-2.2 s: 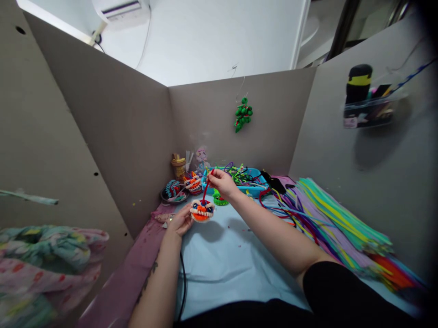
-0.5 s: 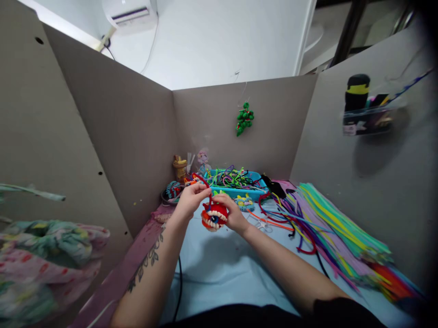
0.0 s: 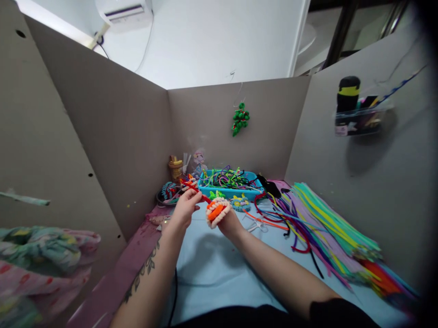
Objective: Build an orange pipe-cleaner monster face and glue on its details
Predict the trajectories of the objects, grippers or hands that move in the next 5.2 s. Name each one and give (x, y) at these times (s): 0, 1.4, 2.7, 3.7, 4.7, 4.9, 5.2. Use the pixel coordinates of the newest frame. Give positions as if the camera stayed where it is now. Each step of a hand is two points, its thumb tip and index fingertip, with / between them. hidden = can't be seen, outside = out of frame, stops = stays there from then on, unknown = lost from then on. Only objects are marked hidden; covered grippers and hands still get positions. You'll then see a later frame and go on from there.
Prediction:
orange and red pipe-cleaner monster face: (218, 212) (220, 224) (204, 227) (204, 228) (207, 222) (209, 224) (209, 228)
left hand: (204, 193)/(201, 197) (210, 195)/(206, 199) (204, 211)/(202, 211) (207, 210)/(205, 209) (203, 214)/(204, 213) stops

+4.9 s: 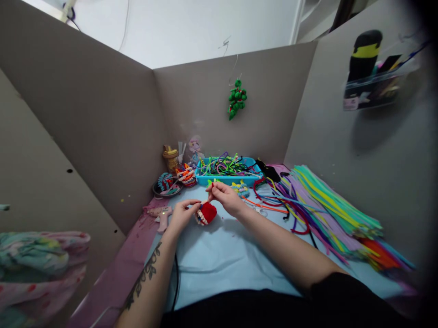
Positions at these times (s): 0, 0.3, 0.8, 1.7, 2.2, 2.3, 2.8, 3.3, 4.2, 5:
left hand: (200, 204)/(201, 203) (201, 207)/(202, 206) (207, 206)/(210, 203) (208, 204)/(207, 207) (205, 204)/(206, 208) (205, 205)/(206, 208) (204, 207)/(207, 202) (203, 209)/(204, 210) stops
right hand: (213, 187)/(208, 190) (219, 192)/(215, 191) (212, 208)/(215, 195) (211, 209)/(213, 212) (212, 207)/(210, 209) (212, 208)/(211, 210) (214, 206)/(214, 209) (213, 214)/(212, 216) (214, 216)/(213, 219) (208, 215)/(207, 214)

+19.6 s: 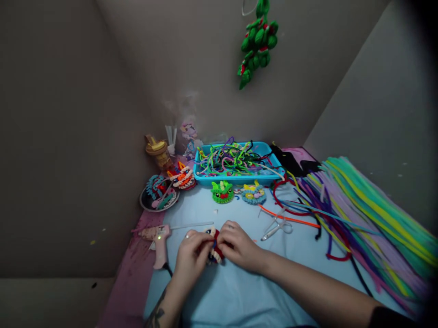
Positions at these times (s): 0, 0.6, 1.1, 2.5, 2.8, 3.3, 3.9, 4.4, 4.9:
orange and red pipe-cleaner monster face: (215, 250) (215, 256) (216, 261) (218, 263) (217, 263) (217, 264) (216, 265) (217, 267) (218, 289)
left hand: (211, 243)/(215, 242) (210, 243)/(214, 237) (211, 246)/(217, 241) (211, 248)/(217, 246) (211, 248)/(218, 246) (211, 249)/(215, 246) (210, 249)/(212, 242) (214, 255)/(213, 243) unknown
right hand: (221, 245)/(220, 251) (222, 246)/(221, 254) (221, 247)/(220, 255) (222, 249)/(219, 252) (221, 248)/(218, 252) (221, 251)/(216, 253) (219, 250)/(213, 251) (214, 248)/(212, 250) (206, 232)/(205, 235)

